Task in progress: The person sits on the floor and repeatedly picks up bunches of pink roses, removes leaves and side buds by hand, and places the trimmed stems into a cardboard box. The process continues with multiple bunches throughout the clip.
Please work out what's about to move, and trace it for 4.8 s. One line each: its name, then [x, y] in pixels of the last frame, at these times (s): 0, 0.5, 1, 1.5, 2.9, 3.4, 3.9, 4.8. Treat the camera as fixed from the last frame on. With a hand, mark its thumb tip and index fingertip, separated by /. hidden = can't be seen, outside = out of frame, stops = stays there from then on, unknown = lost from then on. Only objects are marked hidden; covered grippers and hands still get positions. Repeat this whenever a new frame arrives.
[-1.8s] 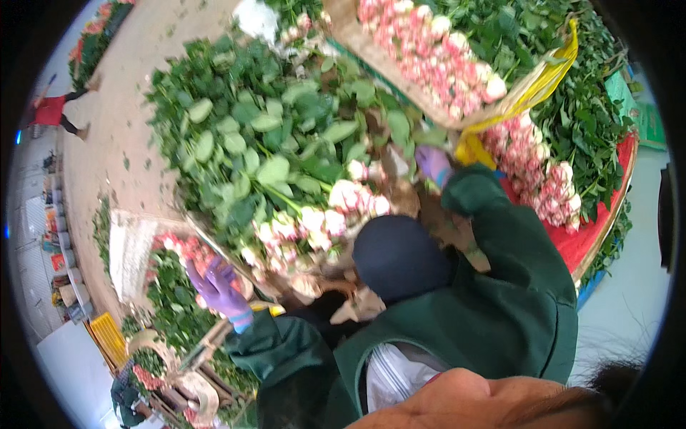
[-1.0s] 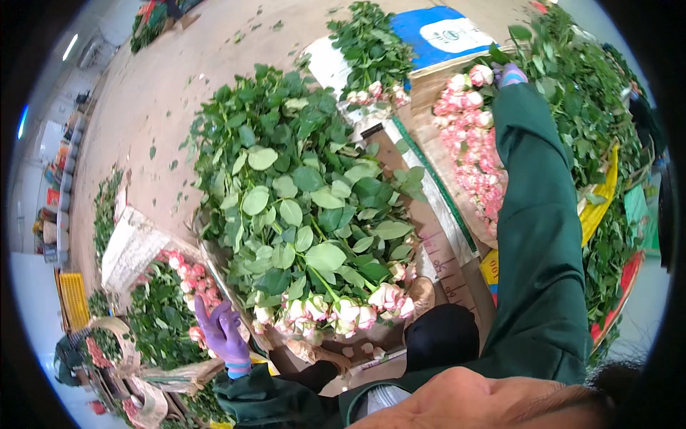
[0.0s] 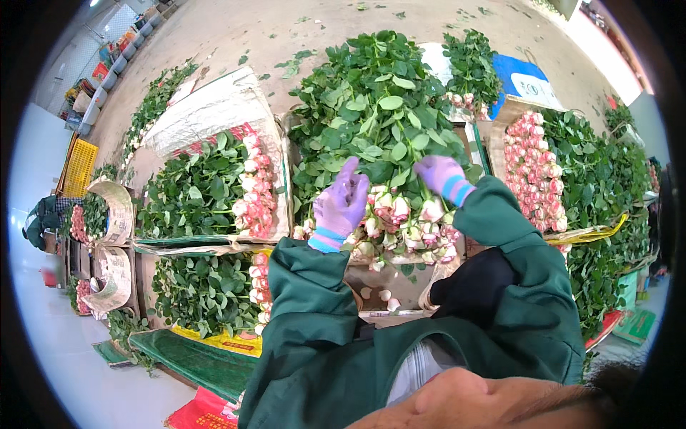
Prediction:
pink and white long-stem rose: [413, 150] [409, 101] [414, 185] [446, 173] [601, 271] hidden hidden hidden
pink and white long-stem rose: hidden hidden hidden hidden hidden [394, 152] [380, 111] [414, 143]
left hand: [364, 182]/[355, 162] [364, 186]/[353, 166] [392, 218]/[394, 197] [423, 236]/[436, 209] [390, 204]/[401, 184] [320, 163]/[315, 148] [298, 163]/[291, 146] [361, 180]/[354, 177]
right hand: [415, 164]/[424, 167] [418, 123]/[416, 123] [409, 232]/[402, 231] [448, 188]/[423, 176] [571, 256]/[577, 251] [399, 161]/[392, 144] [362, 131]/[382, 132] [395, 171]/[417, 142]

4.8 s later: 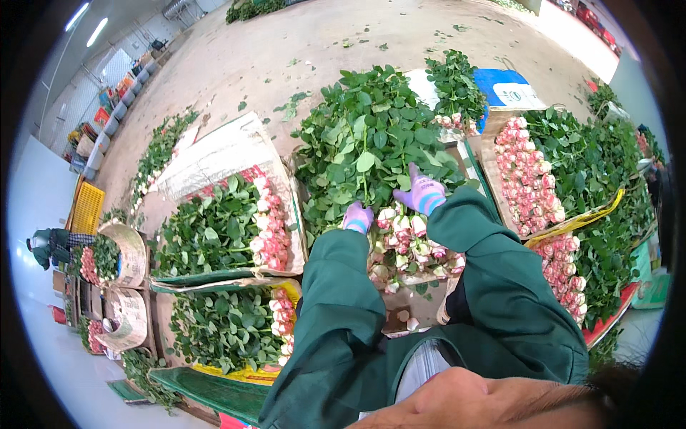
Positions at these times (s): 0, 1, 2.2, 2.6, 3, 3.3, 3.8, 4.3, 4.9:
pink and white long-stem rose: [407, 166] [412, 194] [467, 135] [479, 208] [471, 213] [474, 224] [478, 230] [477, 233] [512, 176]
left hand: [364, 209]/[357, 208] [411, 243]/[414, 209] [367, 193]/[357, 174] [366, 199]/[362, 178] [371, 202]/[368, 181] [369, 203]/[367, 182] [372, 204]/[368, 182] [375, 208]/[373, 187] [472, 219]/[470, 202]
right hand: [393, 195]/[410, 165] [419, 204]/[403, 205] [482, 172]/[484, 165] [492, 253]/[490, 246] [480, 250]/[480, 252] [481, 266]/[482, 266] [486, 261]/[487, 261] [483, 275]/[482, 270] [515, 205]/[511, 194]

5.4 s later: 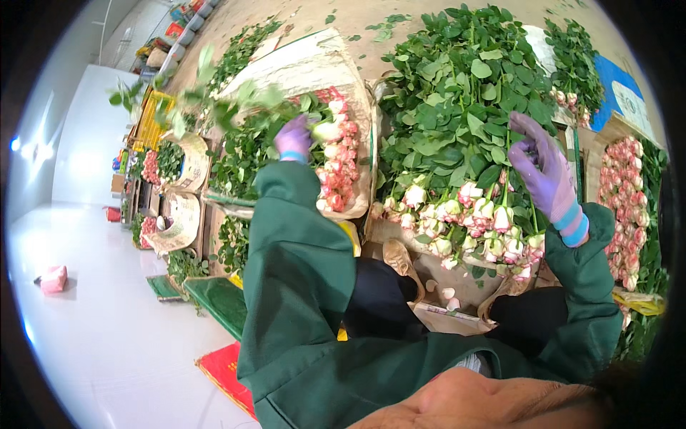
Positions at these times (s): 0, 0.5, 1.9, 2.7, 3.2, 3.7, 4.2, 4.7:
pink and white long-stem rose: [241, 109] [268, 165] hidden hidden hidden hidden hidden hidden
pink and white long-stem rose: hidden hidden [506, 178] [514, 130] [522, 216] [517, 268] [526, 263] [602, 185]
left hand: [309, 118]/[318, 115] [306, 162]/[307, 166] [426, 166]/[417, 139] [440, 197]/[437, 172] [461, 324]/[493, 326] [478, 342]/[509, 333] [491, 324]/[511, 324] [481, 259]/[484, 229]
right hand: [519, 152]/[519, 116] [529, 142]/[531, 124] [502, 212]/[492, 221] [490, 263]/[490, 248] [501, 284]/[488, 268] [508, 287]/[498, 268] [530, 276]/[507, 292] [585, 254]/[588, 245]

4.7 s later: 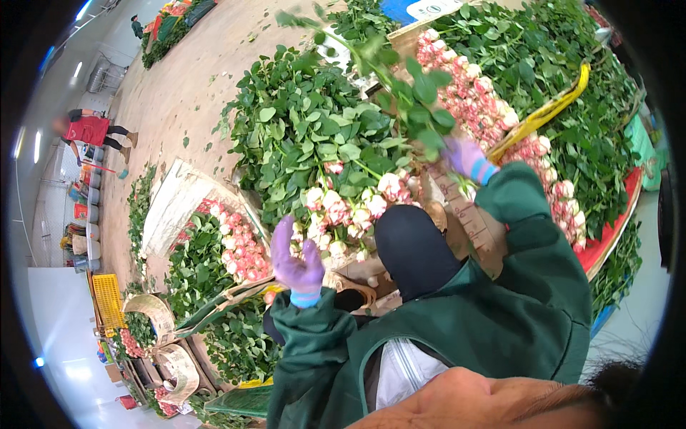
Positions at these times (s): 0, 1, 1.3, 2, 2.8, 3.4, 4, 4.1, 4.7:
pink and white long-stem rose: [407, 97] [437, 156] [441, 161] [306, 105] [202, 262] hidden hidden hidden hidden
pink and white long-stem rose: hidden hidden hidden hidden hidden [319, 118] [251, 108] [251, 107] [300, 185]
left hand: [309, 236]/[285, 219] [325, 240]/[293, 225] [333, 242]/[301, 229] [347, 147]/[350, 151] [229, 259]/[221, 261] [256, 207]/[251, 196] [254, 210]/[250, 202] [253, 211]/[248, 202] [329, 237]/[313, 214]
right hand: [444, 151]/[443, 143] [449, 187]/[452, 188] [453, 184]/[454, 187] [329, 133]/[315, 113] [337, 130]/[334, 120] [320, 138]/[326, 134] [253, 107]/[256, 115] [253, 110]/[254, 118] [320, 175]/[302, 183]

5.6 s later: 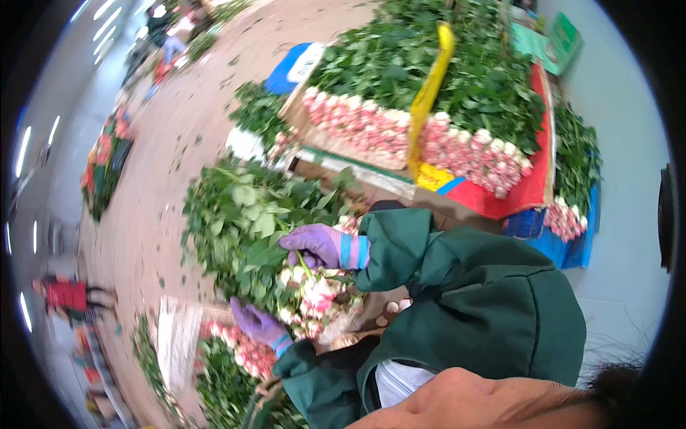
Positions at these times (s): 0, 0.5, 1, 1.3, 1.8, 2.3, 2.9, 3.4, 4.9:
pink and white long-stem rose: [270, 241] [473, 70] hidden hidden hidden hidden hidden hidden hidden
pink and white long-stem rose: hidden hidden hidden hidden [244, 219] [237, 212] [278, 254] [301, 288] [370, 196]
left hand: [247, 305]/[233, 297] [256, 302]/[245, 292] [262, 295]/[247, 286] [248, 302]/[233, 298] [234, 317]/[218, 314] [236, 313]/[220, 309] [308, 323]/[295, 318] [349, 315]/[327, 311] [345, 305]/[337, 293]
right hand: [286, 244]/[291, 255] [467, 87]/[464, 91] [465, 92]/[473, 91] [304, 219]/[302, 215] [254, 223]/[260, 217] [248, 214]/[250, 219] [321, 280]/[307, 283] [308, 280]/[293, 289] [395, 212]/[398, 207]

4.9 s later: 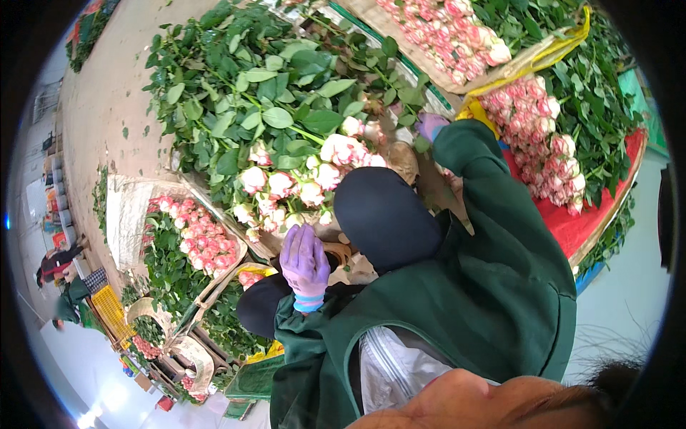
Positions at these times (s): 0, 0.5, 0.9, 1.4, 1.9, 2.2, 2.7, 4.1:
pink and white long-stem rose: [394, 91] [408, 98] [409, 84] [163, 172] [164, 245] [170, 249] hidden hidden
pink and white long-stem rose: hidden hidden hidden hidden [265, 111] [265, 111] [248, 98] [212, 152]
left hand: [314, 240]/[310, 227] [317, 240]/[315, 224] [325, 242]/[319, 226] [193, 193]/[188, 173] [188, 228]/[184, 227] [180, 240]/[185, 238] [175, 248]/[149, 241] [181, 233]/[167, 226]
right hand: [415, 124]/[420, 120] [437, 135]/[419, 128] [433, 123]/[431, 117] [169, 179]/[161, 158] [246, 110]/[244, 104] [276, 87]/[294, 78] [253, 108]/[273, 95] [263, 221]/[261, 203]

